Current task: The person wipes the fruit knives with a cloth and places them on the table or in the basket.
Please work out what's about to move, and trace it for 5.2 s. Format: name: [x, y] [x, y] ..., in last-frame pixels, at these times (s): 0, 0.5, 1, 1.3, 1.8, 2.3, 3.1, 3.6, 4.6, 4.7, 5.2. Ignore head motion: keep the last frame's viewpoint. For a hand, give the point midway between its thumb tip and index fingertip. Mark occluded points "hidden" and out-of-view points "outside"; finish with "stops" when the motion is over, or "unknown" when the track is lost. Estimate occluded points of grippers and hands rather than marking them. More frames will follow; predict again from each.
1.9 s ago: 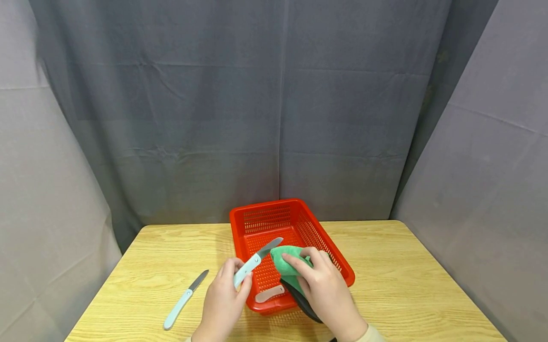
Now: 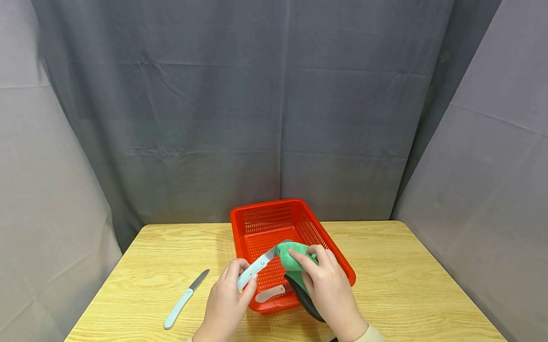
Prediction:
green and black cloth: [295, 267] [302, 261] [302, 260] [296, 263] [289, 269] [287, 272] [295, 266] [305, 260] [288, 271] stops
right hand: [302, 261] [311, 253] [313, 250] [306, 255] [297, 263] [294, 265] [303, 259] [314, 251] [296, 264] stops

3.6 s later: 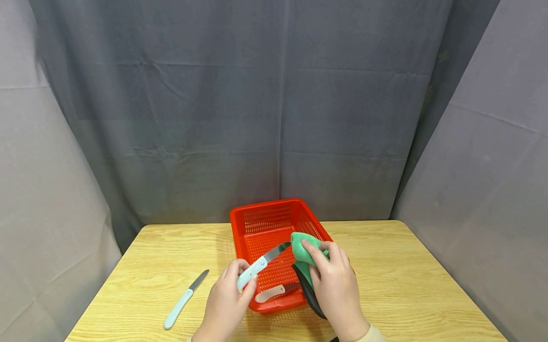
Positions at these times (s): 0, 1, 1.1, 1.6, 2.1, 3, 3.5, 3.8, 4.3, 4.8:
green and black cloth: [305, 260] [288, 271] [286, 273] [287, 272] [291, 270] [305, 260] stops
right hand: [314, 251] [296, 264] [294, 266] [295, 266] [298, 263] [315, 250] stops

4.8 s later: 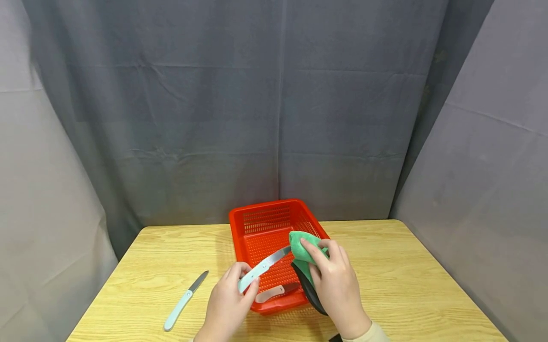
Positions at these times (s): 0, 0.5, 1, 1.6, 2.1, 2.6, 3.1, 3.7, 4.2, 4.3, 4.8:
light blue fruit knife: [263, 265] [263, 266] [261, 264] [264, 259] [272, 255] [277, 261] [278, 266] [280, 267] [282, 266] [282, 266] [291, 278]
left hand: [264, 274] [264, 275] [262, 273] [263, 265] [272, 259] [279, 262] [279, 265] [281, 266] [284, 265] stops

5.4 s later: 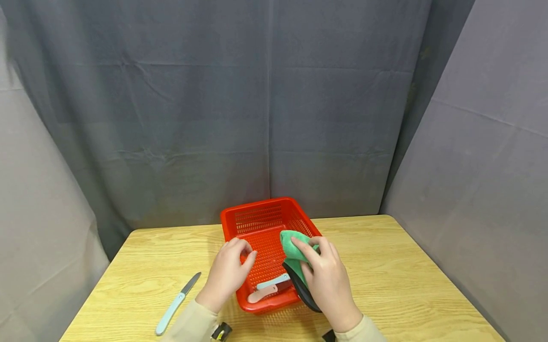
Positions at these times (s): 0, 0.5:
left hand: [262, 252] [248, 252]

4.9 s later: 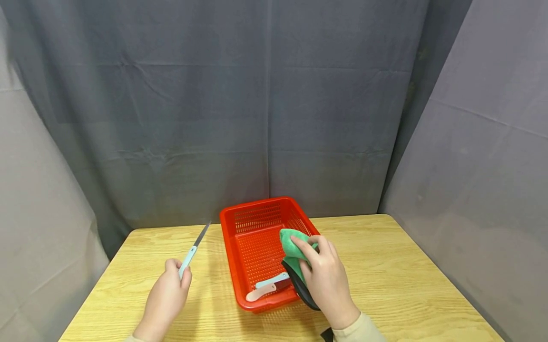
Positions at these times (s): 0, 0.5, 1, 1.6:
light blue fruit knife: [190, 255] [213, 246] [231, 245] [245, 250]
left hand: [195, 265] [217, 258] [233, 257] [245, 262]

